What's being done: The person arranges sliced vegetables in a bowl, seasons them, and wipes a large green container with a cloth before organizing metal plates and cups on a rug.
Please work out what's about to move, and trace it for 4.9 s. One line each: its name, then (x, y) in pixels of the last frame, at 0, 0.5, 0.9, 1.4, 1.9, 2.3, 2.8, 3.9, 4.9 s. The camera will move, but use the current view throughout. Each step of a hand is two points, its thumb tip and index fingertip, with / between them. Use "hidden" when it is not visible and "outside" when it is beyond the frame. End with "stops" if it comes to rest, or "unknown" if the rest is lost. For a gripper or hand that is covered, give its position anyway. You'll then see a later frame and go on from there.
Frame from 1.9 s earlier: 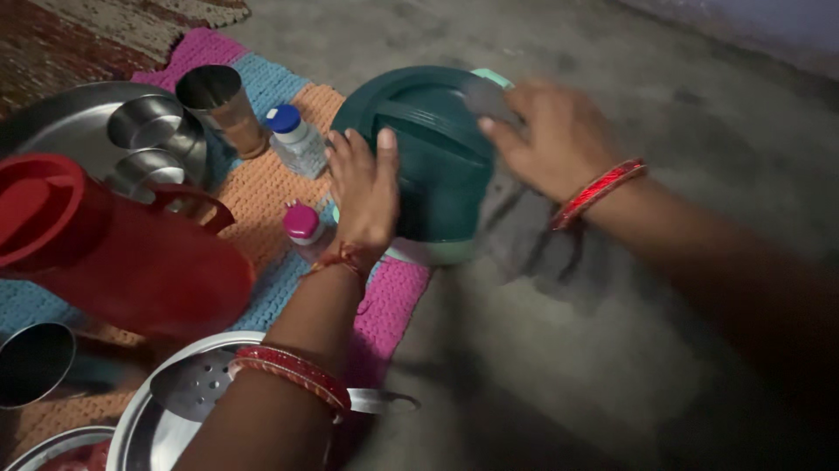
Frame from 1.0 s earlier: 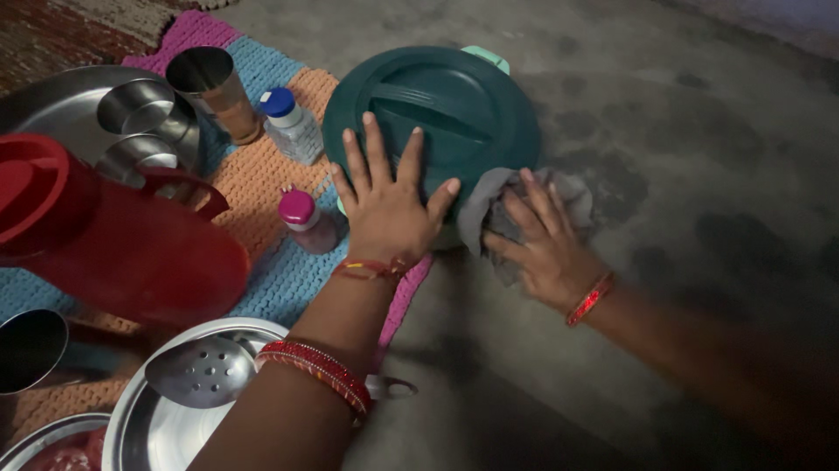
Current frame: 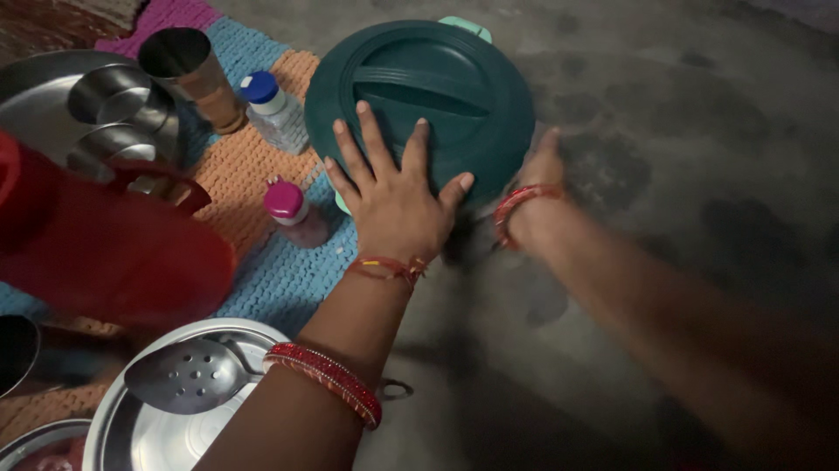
gray cloth: (527, 262) (480, 258) (456, 288) (432, 324) (522, 224) (525, 254) (454, 301) (490, 276) (426, 235)
left hand: (472, 179)/(421, 123) (468, 181)/(422, 126) (463, 178)/(420, 128) (470, 187)/(426, 128) (456, 179)/(415, 126) (458, 181)/(415, 128) (455, 170)/(410, 132) (418, 162)/(375, 126) (413, 180)/(417, 122)
right hand: (555, 131)/(528, 165) (537, 179)/(510, 208) (509, 225)/(498, 257) (492, 226)/(478, 232) (548, 101)/(520, 113) (549, 124)/(549, 152) (480, 149)/(504, 177) (500, 174)/(525, 159) (450, 166)/(408, 179)

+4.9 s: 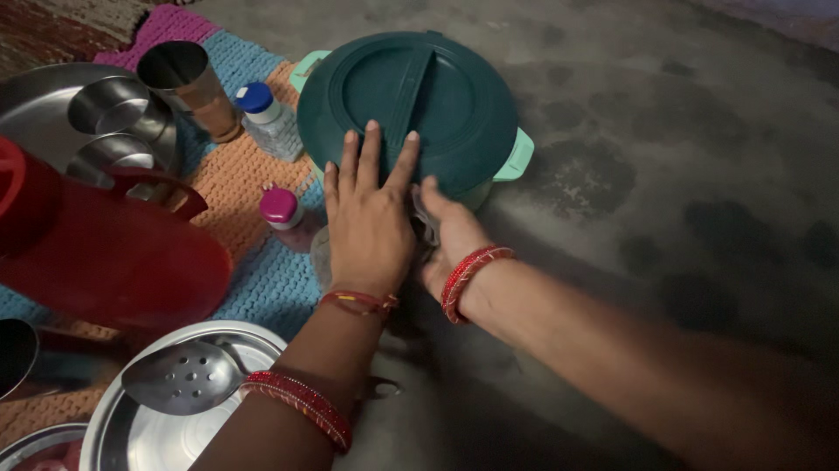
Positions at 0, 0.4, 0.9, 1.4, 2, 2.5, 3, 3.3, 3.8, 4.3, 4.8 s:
green lidded casserole container: (408, 118) (411, 123) (395, 111) (405, 109) (396, 111) (406, 104) (402, 114) (397, 111) (399, 109) (386, 134) (386, 134)
gray cloth: (422, 242) (478, 292) (463, 183) (473, 187) (471, 179) (481, 168) (462, 207) (461, 205) (441, 212) (451, 251) (424, 269)
left hand: (408, 189)/(410, 134) (413, 172)/(409, 145) (384, 151)/(352, 117) (363, 150)/(329, 116) (367, 131)/(345, 105) (342, 121)/(319, 101) (379, 135)/(370, 146) (383, 135)/(372, 146) (381, 144)/(371, 144) (324, 224)/(322, 232) (306, 268)/(305, 251)
right hand: (444, 175)/(404, 188) (430, 195)/(466, 209) (385, 159)/(377, 107) (396, 158)/(382, 133) (372, 126)/(380, 98) (364, 154)/(367, 133) (414, 148)/(446, 106) (395, 131)/(428, 90) (426, 185)/(412, 148) (359, 234)/(359, 214) (341, 226)/(348, 203)

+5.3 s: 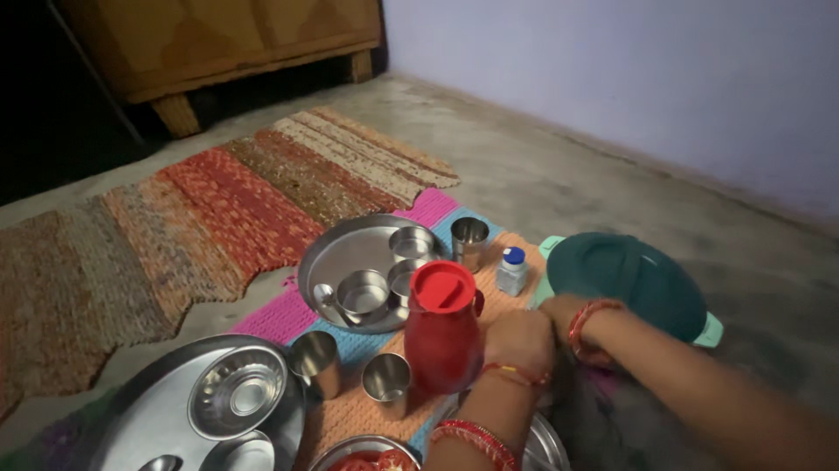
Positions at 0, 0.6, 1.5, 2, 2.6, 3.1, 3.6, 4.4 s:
gray cloth: (583, 399) (586, 436) (549, 410) (530, 397) (530, 397) (530, 397) (530, 397) hidden
small steel bowl: (362, 294) (362, 294) hidden hidden (343, 293) (350, 291) (355, 289) (357, 286)
left hand: (543, 337)/(540, 335) (530, 341)/(520, 334) (439, 246)/(437, 241) (388, 252)/(387, 254) (394, 270)/(394, 270) (399, 263)/(400, 258) (392, 267)/(392, 265) (396, 271)/(397, 268)
right hand: (575, 351)/(562, 343) (607, 392)/(588, 382) (469, 250)/(475, 245) (450, 246)/(446, 245) (414, 252)/(405, 250) (422, 258)/(414, 259) (439, 266)/(416, 260) (419, 247)/(419, 248)

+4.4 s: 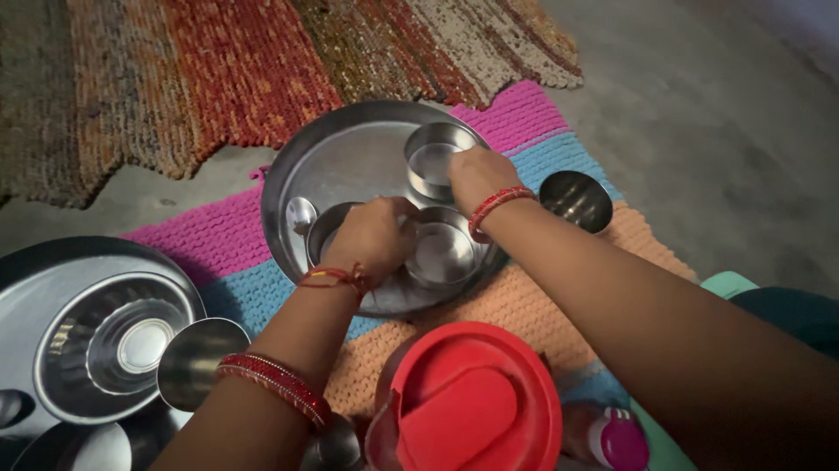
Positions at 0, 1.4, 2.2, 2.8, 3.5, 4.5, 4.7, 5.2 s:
steel tumbler: (206, 366) (206, 366) (206, 366) (206, 366) (206, 366) (218, 403) (225, 402) (218, 387)
small steel bowl: (440, 249) (460, 241) (469, 237) (475, 234) stops
small steel bowl: (338, 235) (378, 236) (393, 250) (385, 256) (383, 253) (378, 279) stops
small steel spoon: (302, 220) (302, 220) (328, 251) (313, 213) (333, 191) (298, 240) stops
left hand: (412, 224)/(417, 214) (405, 298)/(382, 194) (323, 240)/(307, 233) (325, 245)/(320, 233) (328, 226)/(328, 216) (252, 400)/(246, 334) outside/(214, 339) (153, 451)/(178, 362)
right hand: (468, 177)/(468, 177) (503, 229)/(495, 207) (396, 195)/(398, 185) (418, 257)/(362, 212) (391, 249)/(350, 204) (261, 456)/(271, 393) (231, 461)/(245, 370) (235, 457)/(216, 353)

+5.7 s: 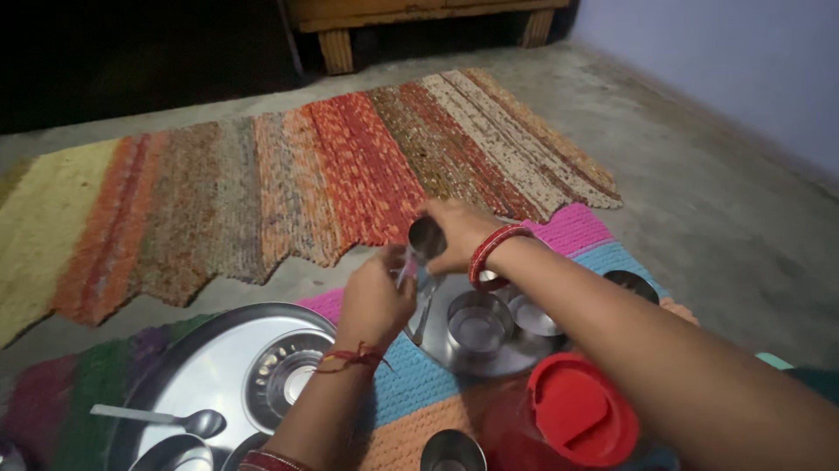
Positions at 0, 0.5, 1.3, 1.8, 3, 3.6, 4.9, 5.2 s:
steel tumbler: (423, 245) (405, 283) (378, 383) (410, 371) (410, 371) (410, 371) (392, 378) (382, 376)
straight-sided steel bowl: (174, 457) (174, 457) (174, 457) (174, 457) outside outside outside outside
left hand: (412, 277)/(402, 251) (418, 313)/(392, 263) (361, 435)/(342, 375) (251, 445)/(250, 426) (190, 427)/(192, 423) outside (284, 449)/(288, 433) outside/(254, 453)
right hand: (431, 275)/(417, 210) (415, 310)/(398, 255) (385, 432)/(350, 356) (316, 414)/(289, 406) outside outside (372, 426)/(360, 371) (371, 447)/(340, 369)

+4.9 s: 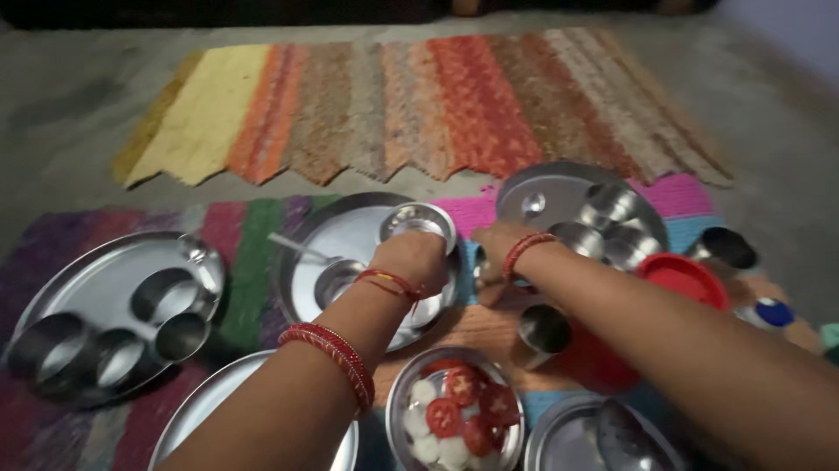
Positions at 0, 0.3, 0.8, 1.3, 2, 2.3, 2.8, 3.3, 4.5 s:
steel tumbler: (488, 268) (485, 261) (394, 236) (271, 236) (270, 227) (363, 209) (494, 258) (461, 275) (457, 247)
left hand: (434, 266)/(433, 261) (410, 276)/(411, 266) (358, 263)/(361, 253) (269, 266)/(251, 255) (288, 264)/(263, 223) (351, 236)/(353, 200) (492, 265)/(484, 248) (437, 269)/(443, 246) (253, 270)/(263, 265)
right hand: (485, 280)/(479, 243) (490, 286)/(472, 232) (399, 258)/(387, 207) (271, 269)/(256, 198) (274, 253)/(251, 195) (360, 234)/(358, 172) (493, 266)/(493, 221) (461, 270)/(450, 221) (257, 262)/(256, 260)

